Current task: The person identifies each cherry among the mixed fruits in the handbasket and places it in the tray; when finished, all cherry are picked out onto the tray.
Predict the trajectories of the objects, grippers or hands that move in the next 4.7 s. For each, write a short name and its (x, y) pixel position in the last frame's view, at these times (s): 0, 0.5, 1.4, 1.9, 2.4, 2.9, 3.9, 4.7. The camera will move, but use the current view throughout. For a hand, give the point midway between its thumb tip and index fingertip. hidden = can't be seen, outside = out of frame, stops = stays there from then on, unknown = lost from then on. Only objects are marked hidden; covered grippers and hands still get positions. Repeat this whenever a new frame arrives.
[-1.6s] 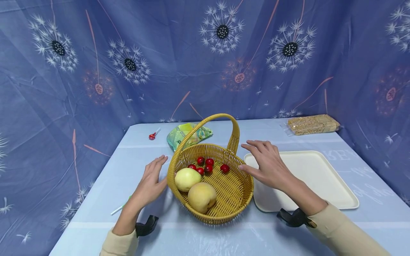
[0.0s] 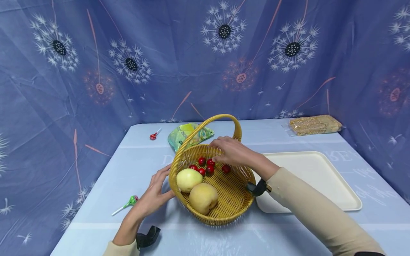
red cherry: (226, 169) (226, 169) hidden hidden (218, 169) (216, 171) (230, 159) (264, 166)
right hand: (210, 154) (212, 162) (219, 171) (217, 170) (219, 172) (217, 177) (228, 162) (263, 169)

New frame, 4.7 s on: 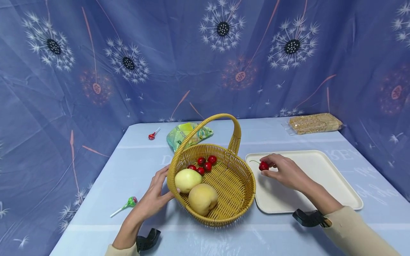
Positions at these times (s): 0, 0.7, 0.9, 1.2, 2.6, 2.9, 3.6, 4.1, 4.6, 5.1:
red cherry: (263, 166) (267, 177) stops
right hand: (263, 169) (265, 180) (265, 179) (266, 179) (218, 156) (208, 155) (203, 164) (203, 170) (206, 172) (207, 173)

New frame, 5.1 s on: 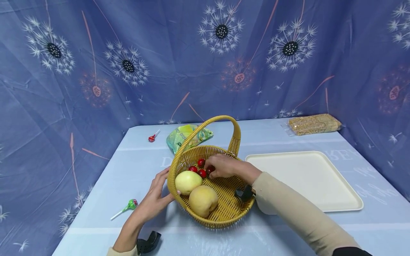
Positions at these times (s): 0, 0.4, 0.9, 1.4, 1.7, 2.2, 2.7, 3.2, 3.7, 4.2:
red cherry: (210, 169) (211, 162) (222, 155) (249, 158) (265, 164) (276, 174) (277, 177) (275, 177) (275, 177) hidden
right hand: (207, 174) (207, 166) (218, 159) (247, 161) (264, 166) (276, 175) (277, 180) (278, 177) (261, 168) (231, 163)

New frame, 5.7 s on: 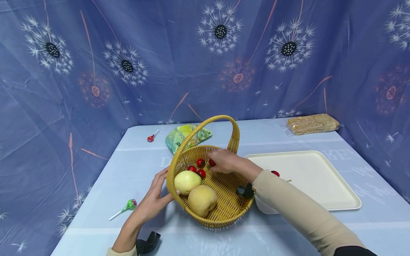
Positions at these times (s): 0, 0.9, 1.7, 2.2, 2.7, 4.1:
red cherry: (212, 163) (214, 165) (211, 169) (212, 165) (230, 159) (286, 173)
right hand: (207, 167) (211, 170) (208, 173) (209, 168) (226, 162) (286, 174)

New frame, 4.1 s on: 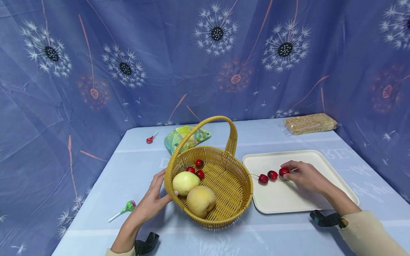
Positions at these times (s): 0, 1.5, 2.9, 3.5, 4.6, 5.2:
red cherry: (200, 174) (200, 174) (200, 174) (199, 174) (204, 176) (209, 165)
right hand: (284, 173) (259, 160) (197, 165) (198, 175) (203, 178) (207, 168)

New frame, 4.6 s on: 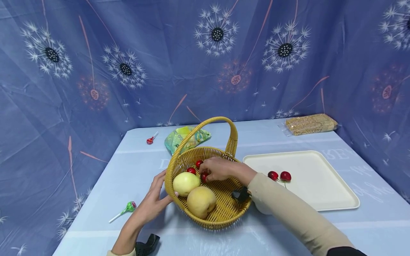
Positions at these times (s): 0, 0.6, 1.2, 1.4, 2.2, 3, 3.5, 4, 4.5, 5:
red cherry: (204, 176) (209, 166) (250, 165) (269, 168) (296, 177) stops
right hand: (203, 179) (208, 168) (250, 167) (270, 170) (298, 177) (300, 170) (272, 162) (237, 163) (217, 160) (201, 164)

